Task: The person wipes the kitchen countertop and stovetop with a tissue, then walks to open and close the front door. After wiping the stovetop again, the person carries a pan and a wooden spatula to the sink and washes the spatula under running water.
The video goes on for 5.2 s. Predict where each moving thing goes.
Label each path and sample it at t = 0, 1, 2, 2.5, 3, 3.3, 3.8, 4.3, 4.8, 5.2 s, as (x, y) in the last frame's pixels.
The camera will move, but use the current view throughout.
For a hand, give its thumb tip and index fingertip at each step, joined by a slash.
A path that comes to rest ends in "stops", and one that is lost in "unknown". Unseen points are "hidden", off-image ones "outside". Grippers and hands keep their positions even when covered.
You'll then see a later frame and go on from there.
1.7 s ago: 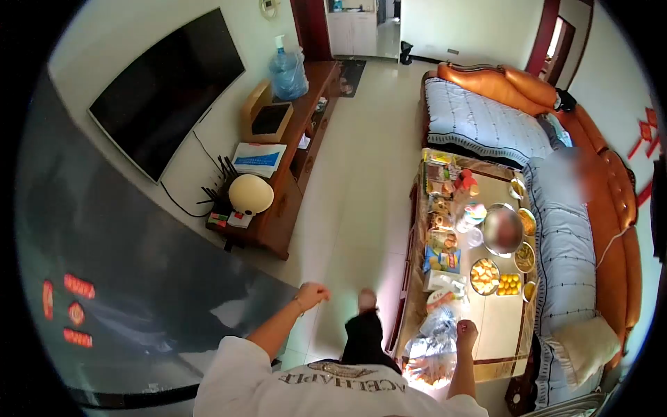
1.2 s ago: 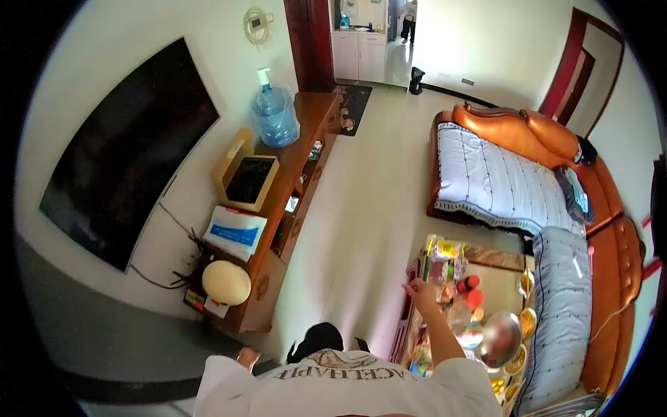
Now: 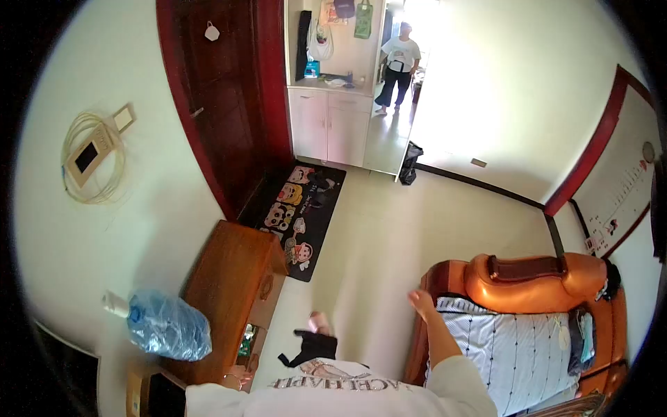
dark red front door: (221, 94) (221, 94) (196, 83) (191, 87) (196, 91) (192, 89) (184, 85) (184, 84) (191, 82) (201, 81)
left hand: (258, 376)/(258, 375) (295, 237)/(297, 238) (284, 177)/(284, 175) (294, 157)/(295, 157) (266, 157)/(267, 158) (266, 162)/(267, 164) (272, 163)/(274, 164) (283, 168)/(284, 168) (282, 172)/(284, 172) (301, 183)/(301, 183)
right hand: (411, 293)/(412, 297) (251, 107)/(246, 104) (186, 119)/(192, 118) (172, 119)/(177, 123) (174, 116)/(177, 119) (174, 116)/(176, 119) (173, 116)/(176, 119) (172, 121)/(176, 123) (174, 125)/(180, 126) (186, 127)/(188, 127)

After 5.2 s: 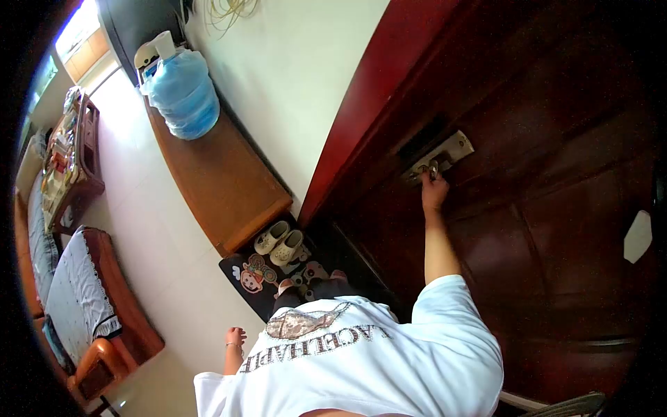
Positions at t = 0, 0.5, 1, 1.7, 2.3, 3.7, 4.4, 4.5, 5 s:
dark red front door: (526, 219) (506, 217) (473, 218) (290, 230) hidden hidden hidden hidden hidden
left hand: (241, 326)/(243, 326) (253, 346)/(256, 345) (257, 344)/(260, 344) (231, 374)/(237, 374) (178, 350)/(185, 355) (70, 143)/(70, 147) (75, 91)/(76, 93) (77, 76)/(78, 77) (82, 69)/(82, 71)
right hand: (427, 171)/(430, 177) (422, 174)/(430, 171) (429, 178)/(436, 179) (202, 305)/(202, 303) (198, 227)/(203, 222) (128, 81)/(130, 79) (93, 57)/(96, 56) (96, 56)/(98, 55) (105, 46)/(106, 46)

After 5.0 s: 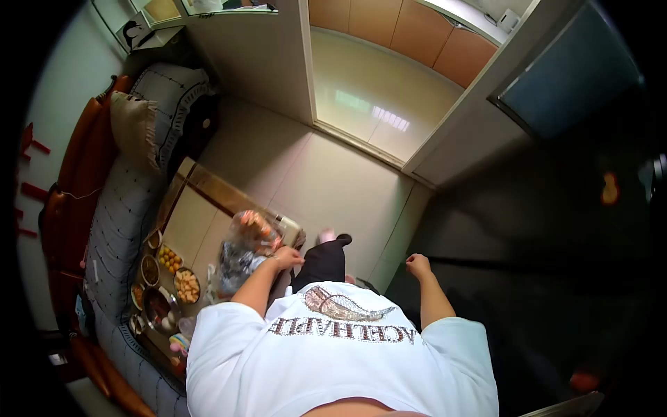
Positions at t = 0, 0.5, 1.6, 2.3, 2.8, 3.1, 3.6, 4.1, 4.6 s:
crumpled white tissue: hidden hidden (532, 122) (532, 122) (531, 122) (535, 110) (532, 127) (536, 106) (537, 107)
left hand: (305, 261)/(302, 261) (315, 124)/(308, 126) (376, 31)/(373, 30) (449, 46)/(450, 48) (453, 46)/(453, 48) (460, 47)/(461, 49) (461, 46)/(460, 47) (455, 47)/(453, 49) (452, 47)/(451, 48)
right hand: (408, 262)/(408, 262) (418, 137)/(423, 144) (454, 56)/(452, 60) (525, 103)/(532, 104) (530, 107)/(538, 114) (530, 98)/(538, 102) (529, 113)/(537, 119) (536, 97)/(539, 100) (538, 103)/(540, 101)

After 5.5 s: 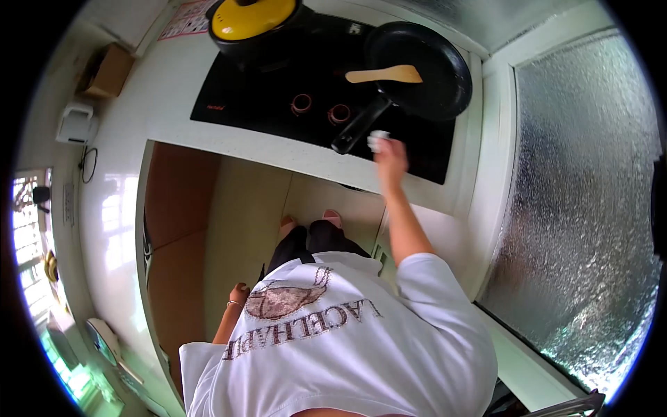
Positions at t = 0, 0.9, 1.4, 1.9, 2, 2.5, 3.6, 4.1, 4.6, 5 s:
crumpled white tissue: (377, 140) (393, 152) (389, 146) (381, 147) (385, 161) (422, 155) (317, 140) (208, 134) (221, 60) (195, 78)
left hand: (250, 286)/(247, 282) (239, 267)/(237, 264) (252, 261)/(250, 254) (246, 283)/(244, 282) (248, 270)/(247, 269) (250, 265)/(247, 261) (247, 290)/(245, 287) (239, 295)/(240, 293) (239, 312)/(240, 311) (230, 301)/(232, 300)
right hand: (380, 146)/(381, 143) (401, 157)/(402, 159) (398, 152)/(397, 152) (387, 154)/(384, 145) (393, 161)/(390, 148) (432, 155)/(429, 146) (310, 149)/(307, 141) (202, 145)/(193, 141) (196, 75)/(205, 72) (170, 106)/(170, 102)

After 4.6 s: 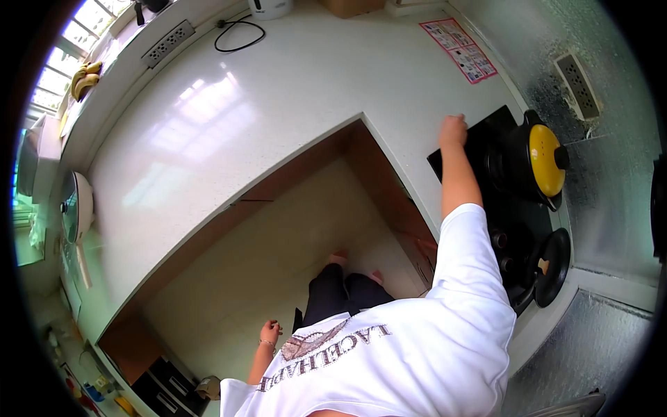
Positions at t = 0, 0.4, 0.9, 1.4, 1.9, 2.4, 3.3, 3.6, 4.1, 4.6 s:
black frying pan: (552, 267) (552, 267) (552, 267) (553, 269) (557, 277) (562, 293) (264, 299) (233, 289) (165, 330) (124, 345)
wooden spatula: (543, 266) (543, 266) (543, 266) (543, 266) (549, 274) (539, 313) (277, 335) (260, 323) (189, 348) (136, 356)
left hand: (279, 322)/(277, 319) (281, 309)/(280, 307) (402, 278)/(391, 279) (538, 301)/(531, 303) (535, 313)/(535, 309) (503, 383)/(498, 383) (340, 368)/(336, 368) (328, 331)/(326, 334) (220, 332)/(224, 332) (146, 344)/(149, 346)
right hand: (451, 117)/(455, 121) (442, 134)/(445, 130) (434, 321)/(435, 327) (471, 370)/(463, 370) (486, 370)/(478, 372) (496, 335)/(488, 340) (366, 276)/(372, 280) (330, 237)/(338, 238) (198, 230)/(206, 227) (140, 273)/(145, 272)

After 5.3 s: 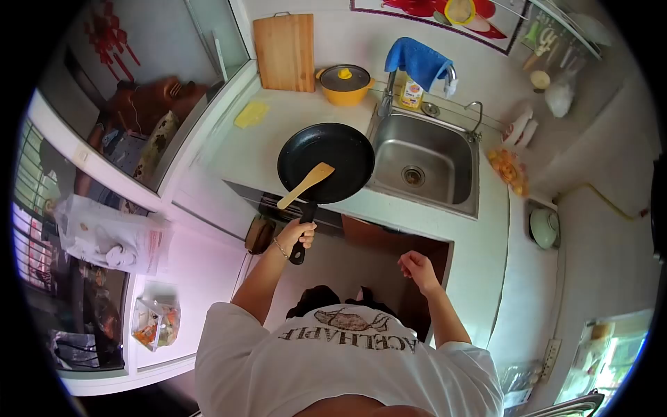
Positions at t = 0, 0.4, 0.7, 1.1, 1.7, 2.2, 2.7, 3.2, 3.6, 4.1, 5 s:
black frying pan: (326, 163) (333, 135) (330, 132) (332, 134) (332, 138) stops
wooden spatula: (307, 183) (312, 142) (308, 136) (309, 138) (311, 142) (311, 145) (330, 122) (410, 130) (425, 123) (413, 122) (420, 125)
left hand: (315, 224)/(311, 226) (311, 181)/(307, 182) (306, 172)/(303, 173) (307, 174)/(304, 174) (308, 177)/(308, 179) (285, 154)/(294, 163) (310, 139)/(311, 148) (399, 141)/(400, 150) (412, 130)/(412, 138) (402, 129)/(403, 135) (404, 135)/(406, 142)
right hand: (405, 256)/(402, 263) (392, 219)/(389, 225) (379, 204)/(376, 210) (374, 200)/(371, 206) (324, 183)/(324, 189) (342, 187)/(340, 194) (380, 194)/(377, 199) (443, 162)/(439, 165) (490, 131)/(490, 143) (479, 51)/(481, 54) (557, 67)/(560, 66)

